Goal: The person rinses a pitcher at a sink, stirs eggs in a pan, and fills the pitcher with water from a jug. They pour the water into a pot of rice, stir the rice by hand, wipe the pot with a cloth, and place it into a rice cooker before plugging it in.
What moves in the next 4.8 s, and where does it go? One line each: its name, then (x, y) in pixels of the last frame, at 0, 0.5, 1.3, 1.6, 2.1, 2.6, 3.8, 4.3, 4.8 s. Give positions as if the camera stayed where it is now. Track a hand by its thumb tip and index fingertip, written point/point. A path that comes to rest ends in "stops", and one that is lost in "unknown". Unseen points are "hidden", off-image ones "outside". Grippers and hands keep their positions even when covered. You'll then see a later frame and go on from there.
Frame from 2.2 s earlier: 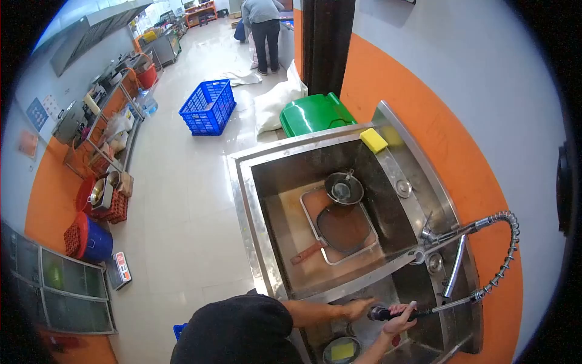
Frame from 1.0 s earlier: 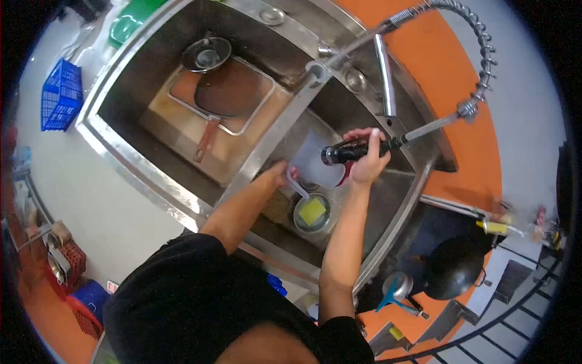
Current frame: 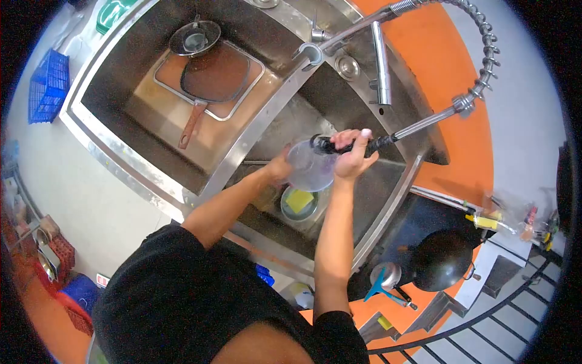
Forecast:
translucent plastic pitcher: (310, 165) (304, 144) (303, 158) (302, 156) (305, 143) (306, 150) (301, 145) (307, 144) (309, 136)
black faucet spray nozzle: (346, 146) (354, 151) (350, 152) (339, 158) (348, 162) (339, 168) (350, 153) (343, 166) (333, 165)
left hand: (295, 167)/(299, 156) (275, 169)/(289, 138) (287, 165)/(290, 165) (288, 160)/(292, 160) (291, 151)/(297, 151) (296, 158)/(300, 154) (280, 153)/(285, 155) (288, 151)/(295, 150) (301, 161)/(308, 159)
right hand: (368, 127)/(350, 138) (382, 137)/(362, 148) (373, 140)/(354, 149) (367, 144)/(347, 155) (370, 145)/(353, 157) (368, 147)/(352, 161) (373, 141)/(362, 147) (372, 147)/(352, 160) (362, 146)/(346, 158)

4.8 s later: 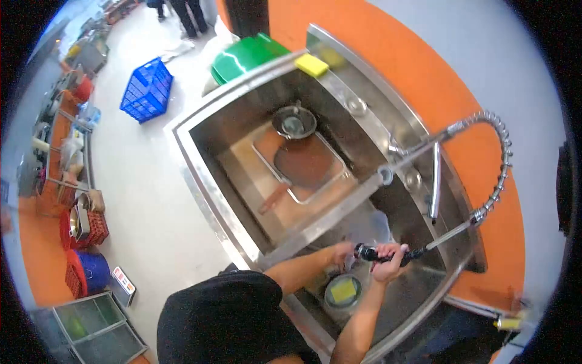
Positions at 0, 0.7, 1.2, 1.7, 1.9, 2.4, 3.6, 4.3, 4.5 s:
translucent plastic pitcher: (368, 232) (373, 240) (359, 256) (361, 239) (360, 244) (381, 233) (369, 257) (360, 257) (358, 258)
black faucet spray nozzle: (382, 255) (381, 254) (392, 245) (404, 258) (411, 261) (420, 217) (425, 227) (410, 257) (412, 255)
left hand: (356, 253)/(362, 252) (354, 248)/(355, 250) (341, 260)/(344, 260) (343, 242)/(346, 238) (341, 251)/(344, 241) (356, 248)/(380, 231) (341, 258)/(367, 257) (335, 258)/(359, 258) (335, 258)/(359, 258)
right hand: (408, 242)/(394, 251) (405, 240)/(391, 250) (407, 233)/(399, 237) (422, 245)/(411, 249) (417, 248)/(417, 248) (362, 242)/(361, 235) (422, 222)/(431, 219) (421, 241)/(415, 246) (434, 244)/(422, 249)

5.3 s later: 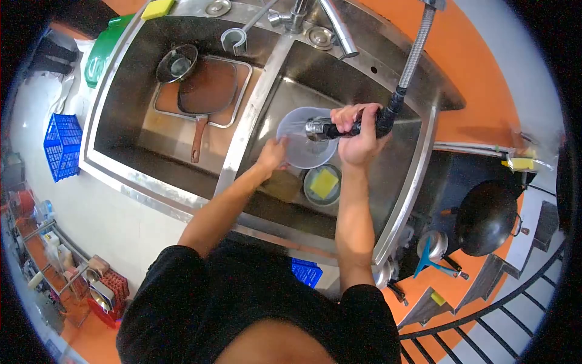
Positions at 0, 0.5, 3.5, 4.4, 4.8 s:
translucent plastic pitcher: (306, 139) (300, 140) (42, 242) hidden hidden
black faucet spray nozzle: (346, 126) (350, 81) hidden hidden hidden
left hand: (286, 136)/(289, 140) (277, 165)/(272, 132) (43, 245)/(47, 245) (27, 269)/(28, 269) unknown
right hand: (376, 105)/(360, 116) (354, 118)/(357, 110) (34, 238)/(34, 233) unknown

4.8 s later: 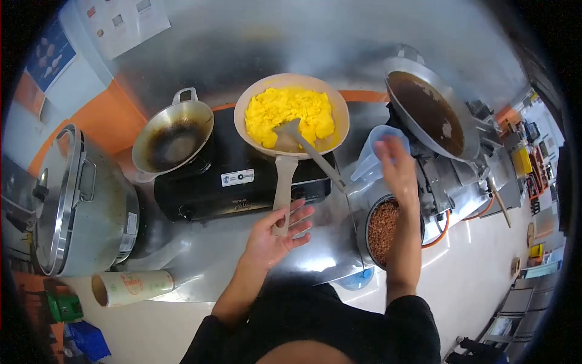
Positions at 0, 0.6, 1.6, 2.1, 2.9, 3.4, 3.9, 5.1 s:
gray spatula: (309, 150) (324, 139) (300, 147) (280, 134) (275, 124) (289, 133) (319, 148) (318, 116)
left hand: (281, 205)/(300, 200) (282, 193)/(293, 197) (277, 202)/(284, 203) (274, 204)/(280, 205) (270, 207)/(276, 207) (268, 206)/(277, 206) (270, 207)/(276, 206) (269, 210)/(277, 199)
right hand: (378, 149)/(390, 139) (346, 161)/(336, 146) (336, 172)/(323, 157) (307, 158)/(296, 140) (304, 155)/(295, 136) (323, 164)/(305, 143) (356, 163)/(339, 147) (348, 148)/(338, 126)

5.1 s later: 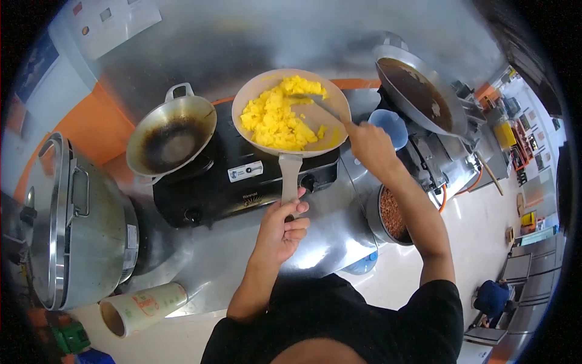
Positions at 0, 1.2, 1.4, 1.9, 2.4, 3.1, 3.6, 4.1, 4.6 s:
gray spatula: (326, 107) (348, 144) (328, 120) (332, 134) (314, 116) (325, 98) (340, 95) (343, 138) (324, 100)
right hand: (359, 135)/(347, 115) (387, 164)/(372, 146) (356, 149)/(346, 134) (368, 154)/(353, 142) (340, 137)/(330, 128) (351, 123)/(343, 113) (371, 124)/(363, 113) (377, 156)/(358, 139) (347, 119)/(340, 112)

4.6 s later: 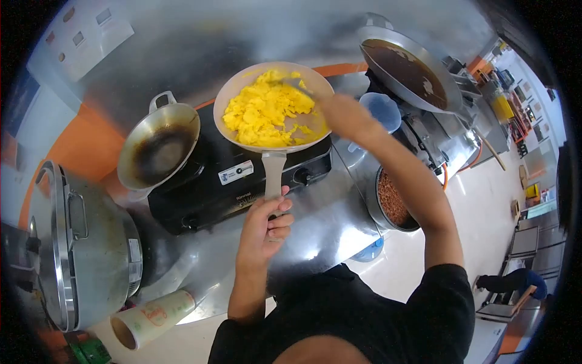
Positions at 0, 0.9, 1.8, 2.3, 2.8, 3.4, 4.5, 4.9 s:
beige frying pan with scrambled eggs: (275, 106) (290, 130) (280, 104) (280, 103) (282, 104) (308, 110) (338, 113) (313, 113)
gray spatula: (305, 92) hidden (301, 81) (298, 103) (291, 109) (297, 106) (323, 102) (335, 100)
left hand: (280, 197)/(286, 188) (274, 192)/(292, 185) (284, 200)/(293, 190) (288, 201)/(296, 190) (285, 198)/(294, 189) (276, 196)/(295, 188) (284, 191)/(302, 193) (275, 192)/(295, 187)
right hand: (331, 108)/(324, 102) (282, 104)/(279, 94) (336, 88)/(324, 82) (327, 127)/(322, 117) (319, 122)/(315, 116) (311, 131)/(308, 123) (292, 135)/(285, 122) (353, 94)/(348, 88)

